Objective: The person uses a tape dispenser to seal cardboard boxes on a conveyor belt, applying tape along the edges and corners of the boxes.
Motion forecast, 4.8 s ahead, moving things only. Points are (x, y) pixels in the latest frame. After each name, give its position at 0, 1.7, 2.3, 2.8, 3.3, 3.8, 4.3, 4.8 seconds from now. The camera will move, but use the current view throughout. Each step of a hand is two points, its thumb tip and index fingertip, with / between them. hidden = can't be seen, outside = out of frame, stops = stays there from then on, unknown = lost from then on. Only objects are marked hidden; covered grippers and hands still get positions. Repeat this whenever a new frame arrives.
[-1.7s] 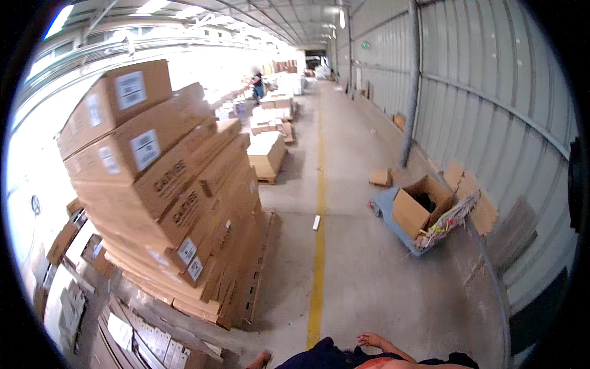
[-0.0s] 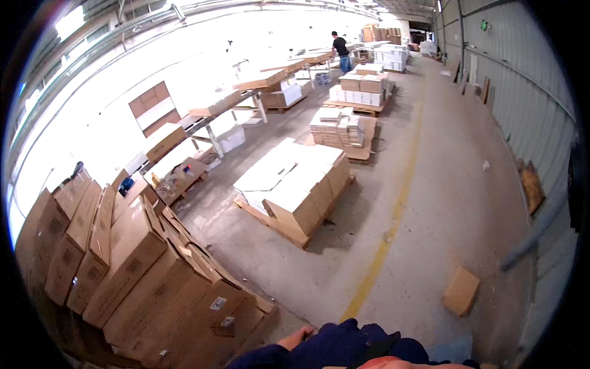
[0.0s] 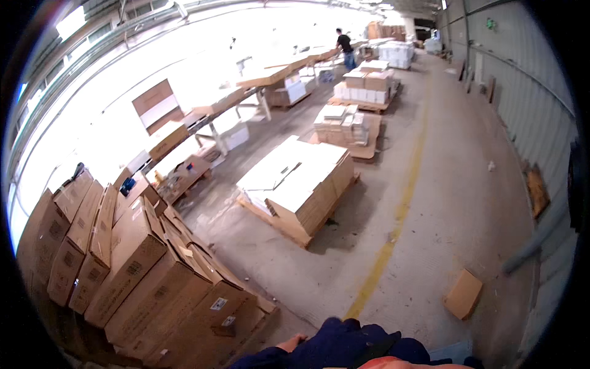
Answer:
left hand: (303, 337)/(308, 334) (312, 265)/(316, 267) (263, 256)/(266, 257) (212, 232)/(214, 232) (188, 207)/(189, 209) (202, 164)/(204, 166) (220, 141)/(221, 142) (245, 118)/(245, 119)
right hand: (428, 329)/(426, 330) (341, 209)/(340, 213) (286, 203)/(289, 204) (240, 185)/(242, 187) (244, 172)/(244, 173) (236, 161)/(238, 164) (248, 134)/(250, 136) (269, 120)/(270, 122)

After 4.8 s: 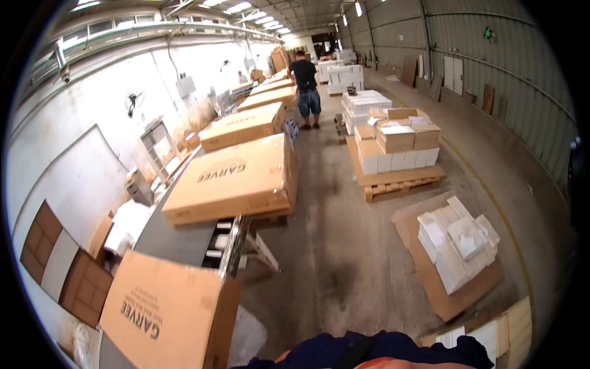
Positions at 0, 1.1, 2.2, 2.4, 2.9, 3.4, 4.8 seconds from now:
left hand: (299, 349)/(300, 351) (325, 183)/(327, 185) (305, 143)/(306, 145) (300, 140)/(301, 142) (305, 120)/(307, 121) (314, 65)/(319, 65) (296, 77)/(295, 77)
right hand: (395, 340)/(394, 339) (381, 196)/(381, 199) (352, 145)/(352, 148) (346, 125)/(346, 126) (331, 111)/(330, 114) (310, 67)/(306, 69) (305, 71)/(303, 72)

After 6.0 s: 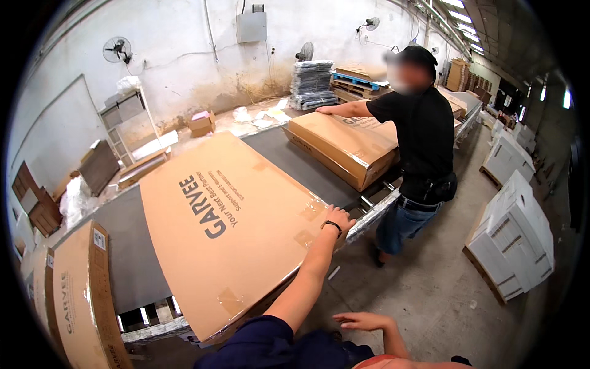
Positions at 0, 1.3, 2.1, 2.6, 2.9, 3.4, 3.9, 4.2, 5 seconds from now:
blue and orange tape dispenser: hidden (412, 123) (397, 140) (399, 140) (392, 144) (389, 160) (387, 159) (387, 160) (394, 162)
large taped GARVEE cardboard box: (226, 226) (252, 194) (247, 189) (250, 184) (268, 165) (290, 160) (290, 160) (290, 160) (219, 205)
left hand: (357, 222)/(348, 219) (338, 226)/(338, 226) (314, 228)/(306, 212) (316, 227)/(303, 214) (332, 195)/(316, 187) (415, 199)/(427, 184) (436, 190)/(445, 185) (392, 171)/(390, 161) (236, 140)/(230, 138)
right hand: (347, 321)/(340, 312) (416, 137)/(417, 136) (399, 133)/(399, 131) (402, 134)/(403, 133) (397, 137)/(398, 137) (393, 154)/(392, 150) (390, 151)/(390, 147) (391, 151)/(390, 149) (399, 157)/(399, 155)

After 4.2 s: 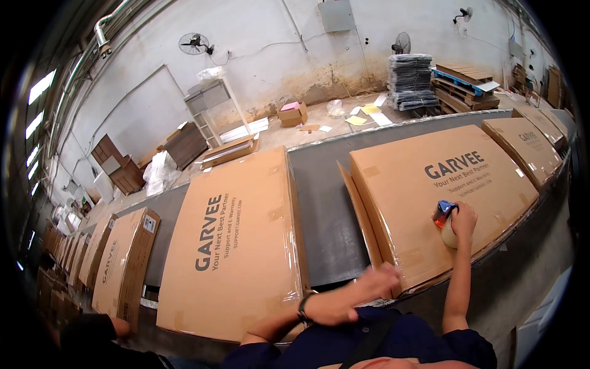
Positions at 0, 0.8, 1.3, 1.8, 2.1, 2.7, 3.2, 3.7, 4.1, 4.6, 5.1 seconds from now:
blue and orange tape dispenser: (447, 221) (455, 228) (462, 231) (448, 216) (453, 219) (478, 295) (516, 253) (477, 244) (535, 308) (495, 257) (488, 287)
large GARVEE cardboard box with open side flap: (435, 198) (435, 198) (435, 198) (435, 198) (441, 201) (468, 203) (458, 204) (454, 203) (453, 206) (454, 206) hidden
large taped GARVEE cardboard box: (235, 244) (237, 232) (244, 225) (240, 229) (241, 242) stops
left hand: (355, 315)/(394, 277) (275, 158)/(271, 155) (278, 144)/(276, 148) (302, 186)/(295, 178) (381, 241)/(377, 225) (469, 301)/(463, 280) (418, 286)/(426, 258) (438, 284)/(430, 258) (437, 281)/(430, 257) (437, 275)/(434, 257) unknown
right hand: (456, 209)/(457, 205) (466, 220)/(466, 216) (477, 225)/(477, 221) (458, 207)/(462, 196) (462, 221)/(465, 213) (484, 305)/(482, 291) (534, 261)/(521, 250) (497, 240)/(485, 236) (541, 309)/(538, 302) (508, 259)/(500, 252) (503, 290)/(487, 288)

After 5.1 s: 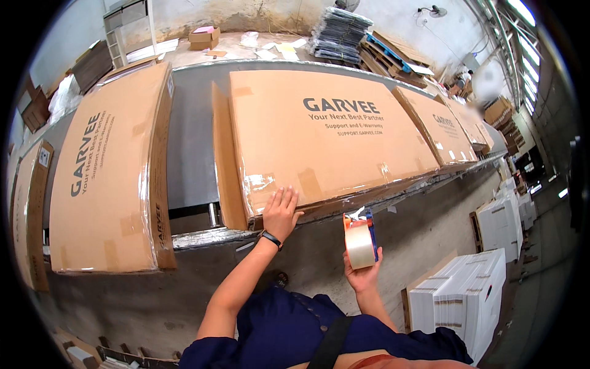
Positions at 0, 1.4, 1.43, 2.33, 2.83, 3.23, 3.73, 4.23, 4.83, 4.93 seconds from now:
blue and orange tape dispenser: (360, 240) (323, 241) (322, 237) (431, 216) (387, 172) (397, 217) (375, 210) (434, 199) (419, 163) (423, 178)
large GARVEE cardboard box with open side flap: hidden (327, 143) (329, 142) (350, 139) (346, 135) (345, 133) (350, 129) (348, 140) stops
right hand: (381, 247)/(360, 240) (314, 249)/(324, 231) (312, 239)/(321, 223) (442, 222)/(443, 212) (387, 168)/(385, 160) (394, 235)/(395, 221) (365, 220)/(369, 208) (444, 202)/(442, 195) (422, 159)/(420, 156) (425, 174)/(422, 169)

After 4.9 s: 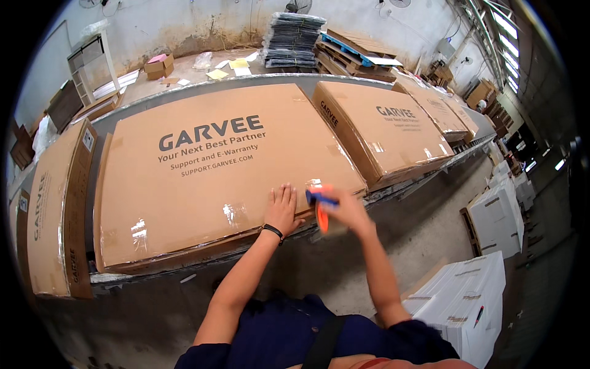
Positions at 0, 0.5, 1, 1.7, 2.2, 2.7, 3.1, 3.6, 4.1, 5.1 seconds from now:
blue and orange tape dispenser: (323, 208) (314, 241) (316, 244) (314, 248) (314, 242) (322, 279) (341, 311) (366, 316) (377, 296) (415, 268)
large GARVEE cardboard box with open side flap: (219, 171) (232, 170) (232, 170) (251, 162) (261, 156) (245, 162) (245, 168) (252, 157) (240, 157) (293, 162)
left hand: (303, 221)/(293, 189) (302, 223)/(295, 191) (321, 213)/(317, 180) (320, 217)/(320, 185) (318, 213)/(318, 183) (316, 211)/(315, 182) (313, 213)/(330, 203) (300, 222)/(311, 216) (343, 160)/(339, 158) (347, 194)/(338, 196)
right hand: (323, 203)/(324, 194) (303, 231)/(313, 229) (312, 246)/(312, 235) (311, 267)/(311, 253) (311, 243)/(314, 232) (311, 269)/(312, 268) (346, 305)/(343, 304) (371, 331)/(366, 316) (385, 304)/(374, 292) (431, 275)/(418, 264)

